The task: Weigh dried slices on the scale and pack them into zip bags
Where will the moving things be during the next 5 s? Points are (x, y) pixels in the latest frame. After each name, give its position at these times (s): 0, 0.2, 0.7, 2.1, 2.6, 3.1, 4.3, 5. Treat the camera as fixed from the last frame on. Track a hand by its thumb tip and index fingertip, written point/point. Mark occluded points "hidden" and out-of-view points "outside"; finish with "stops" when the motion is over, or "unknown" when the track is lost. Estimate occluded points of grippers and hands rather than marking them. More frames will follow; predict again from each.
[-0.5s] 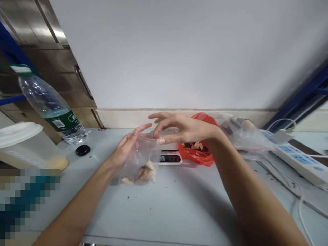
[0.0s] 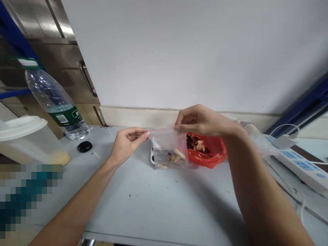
clear zip bag: (168, 148) (167, 149) (168, 154) (178, 131) (291, 91) (253, 135) stops
handful of dried slices: (172, 159) (169, 159) (169, 162) (173, 140) hidden hidden hidden hidden
left hand: (153, 133)/(149, 135) (152, 135)/(150, 137) (153, 138)/(152, 140) (178, 113)/(176, 118) (211, 130)/(213, 133) (198, 138)/(198, 141) (162, 147)/(158, 154) (165, 151)/(167, 152)
right hand: (174, 132)/(180, 132) (171, 133)/(174, 131) (159, 138)/(157, 143) (177, 136)/(169, 129) (281, 100)/(267, 85) (242, 123)/(234, 114) (198, 149)/(190, 148) (206, 143)/(198, 142)

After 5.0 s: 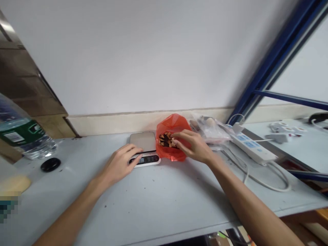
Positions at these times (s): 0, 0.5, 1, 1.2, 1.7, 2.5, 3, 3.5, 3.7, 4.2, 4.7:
clear zip bag: (211, 128) (211, 128) (229, 100) (180, 114) (143, 139) (140, 139) (141, 143) (141, 143) (145, 140) (148, 144) (157, 120)
handful of dried slices: hidden hidden (223, 111) (176, 129) (134, 145) hidden hidden hidden hidden hidden (143, 120)
left hand: (139, 154)/(143, 155) (173, 149)/(174, 153) (174, 137)/(173, 128) (159, 133)/(151, 116) (129, 132)/(119, 121) (147, 146)/(149, 152) (147, 146)/(150, 151) (144, 148)/(145, 155) (141, 144)/(141, 149) (140, 138)/(142, 141) (146, 117)/(135, 106)
right hand: (174, 141)/(169, 141) (224, 118)/(214, 104) (234, 92)/(221, 91) (186, 97)/(179, 104) (157, 139)/(162, 142) (147, 142)/(151, 144) (151, 144)/(152, 149) (153, 144)/(156, 146) (161, 135)/(165, 135) (156, 143)/(143, 137) (180, 131)/(171, 118)

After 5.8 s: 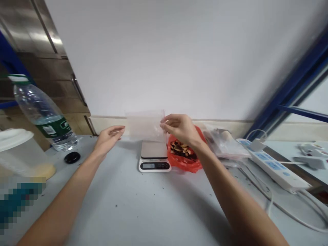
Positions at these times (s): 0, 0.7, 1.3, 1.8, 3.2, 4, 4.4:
clear zip bag: (146, 126) (120, 161) (121, 157) stops
clear zip bag: hidden hidden (226, 139) (233, 131) (159, 146) (156, 148) (156, 149)
left hand: (126, 129)/(124, 128) (123, 158)/(128, 154) (178, 151)/(185, 152) (194, 152)/(199, 153) (163, 150)/(161, 153) (160, 151)/(163, 155) (160, 152)/(163, 158)
right hand: (159, 125)/(158, 126) (128, 173)/(121, 175) (219, 129)/(224, 129) (231, 128)/(232, 124) (166, 150)/(171, 151) (163, 151)/(163, 154) (164, 153)/(164, 156)

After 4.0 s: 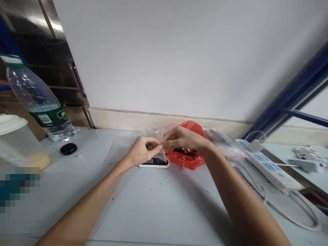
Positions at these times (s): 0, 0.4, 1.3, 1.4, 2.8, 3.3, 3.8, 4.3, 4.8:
clear zip bag: (156, 143) (157, 144) (158, 139) (159, 141) (205, 117) (167, 115) (120, 149) (122, 151) (123, 151)
left hand: (161, 146)/(163, 151) (160, 148)/(163, 154) (155, 138)/(157, 142) (157, 139)/(158, 143) (201, 103)/(195, 103) (145, 120)/(141, 122) (118, 139)/(113, 139) (125, 145)/(134, 143) (137, 140)/(139, 134)
right hand: (164, 147)/(164, 150) (165, 149)/(164, 152) (171, 136)/(166, 135) (169, 139)/(161, 141) (209, 136)/(203, 126) (180, 117)/(180, 118) (125, 153)/(123, 156) (127, 161)/(122, 162) (165, 140)/(158, 141)

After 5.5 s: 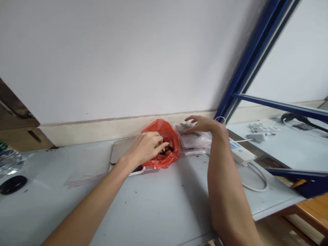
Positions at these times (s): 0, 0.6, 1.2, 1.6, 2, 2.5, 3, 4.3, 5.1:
clear zip bag: (194, 133) (160, 125) (128, 139) (129, 146) (126, 145) (127, 146) (130, 146) (152, 133) (154, 113)
left hand: (165, 142)/(158, 151) (137, 139)/(140, 134) (117, 135)/(112, 136) (134, 147)/(132, 148) (133, 150)/(134, 155) (133, 152)/(136, 154) (125, 148)/(125, 151) (145, 118)/(142, 117) (150, 104)/(149, 104)
right hand: (183, 131)/(183, 122) (164, 127)/(158, 126) (139, 141)/(150, 142) (134, 149)/(143, 146) (124, 153)/(139, 148) (129, 153)/(137, 151) (141, 140)/(146, 138) (173, 132)/(176, 136) (164, 131)/(163, 127)

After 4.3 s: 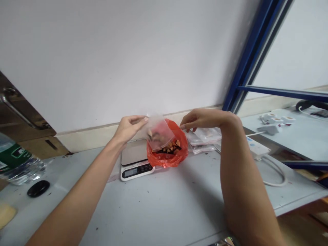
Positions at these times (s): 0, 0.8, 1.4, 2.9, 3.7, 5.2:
clear zip bag: (159, 133) (159, 114) (102, 168) stops
clear zip bag: (204, 136) (204, 136) (204, 136) (204, 136) hidden (127, 157)
left hand: (151, 119)/(147, 118) (155, 106)/(154, 105) (81, 152)/(86, 157) (159, 144)/(156, 148) (165, 141)/(164, 146) (142, 155)/(139, 158)
right hand: (180, 131)/(183, 135) (170, 131)/(169, 126) (108, 144)/(102, 146) (185, 119)/(185, 116) unknown

